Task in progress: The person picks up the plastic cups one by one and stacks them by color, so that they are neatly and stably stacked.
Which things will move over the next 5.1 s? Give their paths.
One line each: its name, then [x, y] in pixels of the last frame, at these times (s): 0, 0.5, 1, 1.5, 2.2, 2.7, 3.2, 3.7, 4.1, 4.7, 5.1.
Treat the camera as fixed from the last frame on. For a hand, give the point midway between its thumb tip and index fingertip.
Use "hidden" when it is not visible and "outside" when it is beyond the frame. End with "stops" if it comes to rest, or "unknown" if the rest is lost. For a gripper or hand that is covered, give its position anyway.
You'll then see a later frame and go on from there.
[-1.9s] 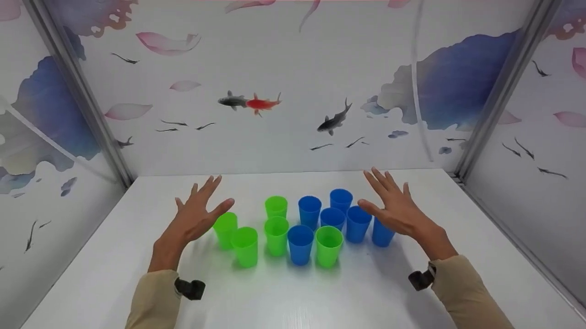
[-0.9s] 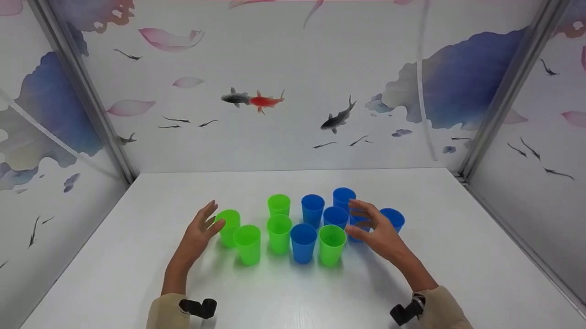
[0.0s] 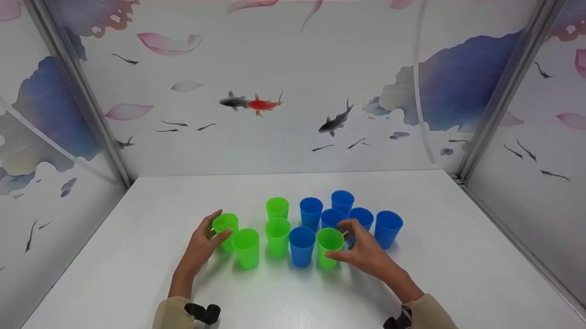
green plastic cup: [330, 249] [330, 249] [331, 239] [319, 220] [273, 198] [241, 198] [224, 205] [223, 217] [226, 226] stops
right hand: [335, 239] [334, 237] [333, 229] [322, 208] [273, 189] [242, 190] [225, 196] [226, 210] [231, 211] [261, 201] [270, 211]

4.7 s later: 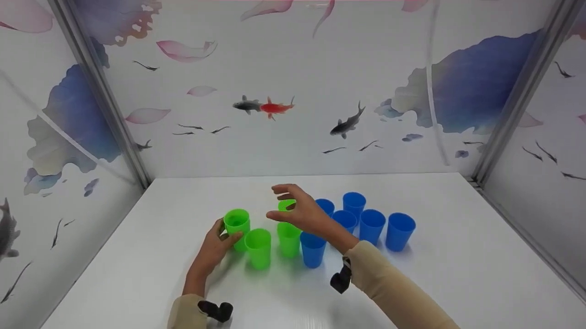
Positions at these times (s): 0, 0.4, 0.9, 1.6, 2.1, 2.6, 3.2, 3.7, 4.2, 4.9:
green plastic cup: [289, 239] [289, 239] [289, 239] [290, 239] [291, 236] [287, 221] [269, 211] [255, 202] [238, 202] [238, 219]
right hand: [273, 202] [282, 212] [291, 220] [292, 228] [294, 223] [288, 212] [269, 203] [255, 193] [239, 192] [240, 209]

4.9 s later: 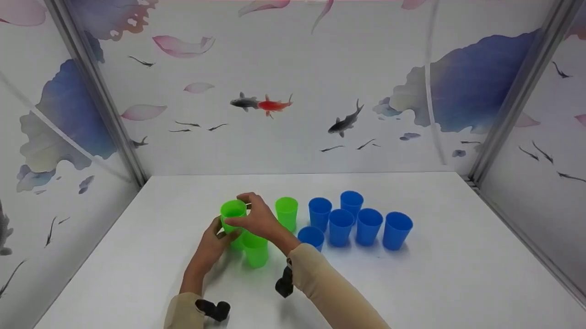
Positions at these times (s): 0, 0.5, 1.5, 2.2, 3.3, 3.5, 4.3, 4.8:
green plastic cup: [287, 214] [287, 214] [287, 214] [287, 214] [284, 205] [281, 200] [257, 188] [233, 190]
right hand: [237, 208] [249, 202] [288, 196] [287, 200] [288, 196] [284, 190] [258, 178] [235, 179]

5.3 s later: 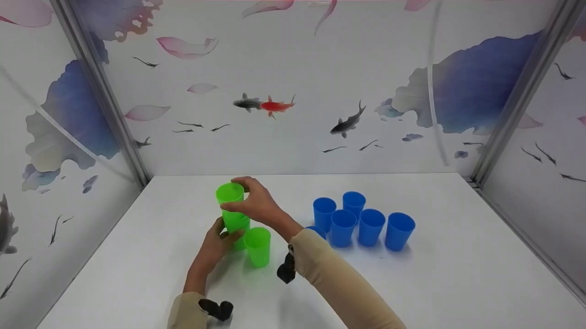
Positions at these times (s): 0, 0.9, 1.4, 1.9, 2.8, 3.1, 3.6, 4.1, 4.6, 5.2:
green plastic cup: [258, 247] [258, 247] [258, 247] [258, 247] [257, 247] [257, 247] [257, 243] [254, 234] [248, 218] [238, 190]
right hand: [232, 193] [244, 203] [254, 209] [257, 220] [262, 236] [262, 239] [261, 234] [258, 224] [251, 209] [242, 180]

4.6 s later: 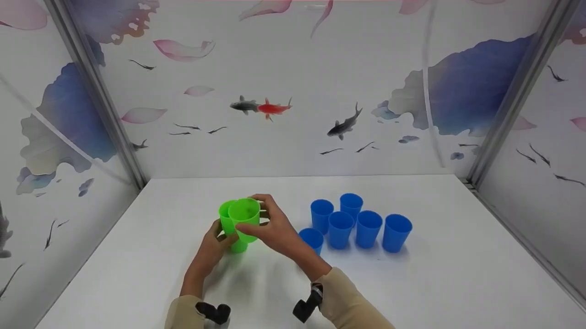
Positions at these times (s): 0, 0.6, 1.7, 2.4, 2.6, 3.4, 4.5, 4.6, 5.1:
green plastic cup: [245, 220] [236, 192] [232, 211] stops
right hand: [248, 212] [240, 183] [237, 197] [281, 190] [303, 191] [384, 189] [402, 217] stops

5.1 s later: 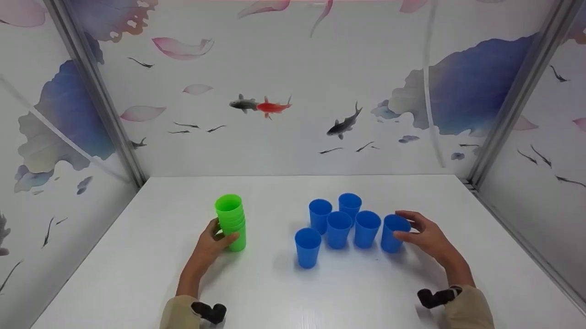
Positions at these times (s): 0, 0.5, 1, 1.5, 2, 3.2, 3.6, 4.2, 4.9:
blue plastic cup: [308, 248] [308, 248] [308, 248] [308, 248] [308, 248] [308, 248] [307, 248] [310, 245] [334, 230]
left hand: [237, 224] [210, 212] [205, 193] [243, 194] [280, 207] [312, 235] [314, 238] [314, 233] [336, 216]

